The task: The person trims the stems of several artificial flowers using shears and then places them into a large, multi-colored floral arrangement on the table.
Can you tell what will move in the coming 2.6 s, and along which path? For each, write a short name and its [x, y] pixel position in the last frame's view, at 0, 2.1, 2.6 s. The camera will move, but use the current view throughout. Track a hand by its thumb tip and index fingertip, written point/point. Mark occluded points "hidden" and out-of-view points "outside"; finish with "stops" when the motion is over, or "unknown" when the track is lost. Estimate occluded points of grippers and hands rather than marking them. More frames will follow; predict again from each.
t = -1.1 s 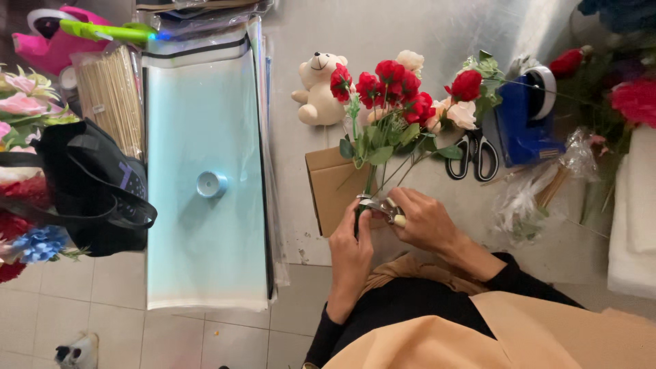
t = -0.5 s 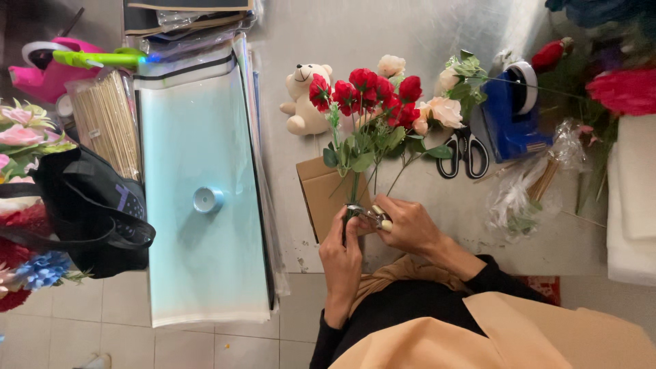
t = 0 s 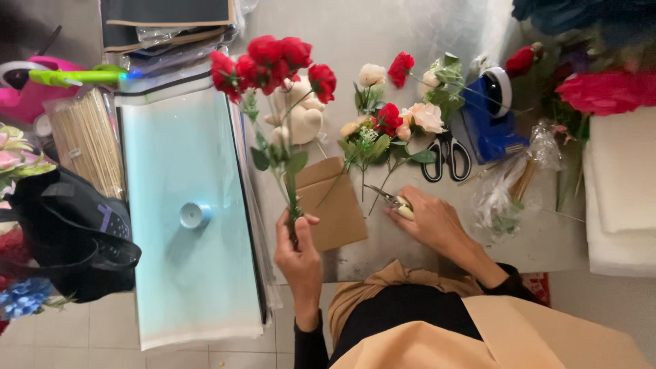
bunch of red artificial flowers: [277, 108] outside hidden
cream-handled shears: [400, 205] [429, 213] [429, 213]
left hand: [301, 227]/[312, 223] [407, 200]/[415, 186] outside
right hand: [386, 217]/[404, 213] outside outside

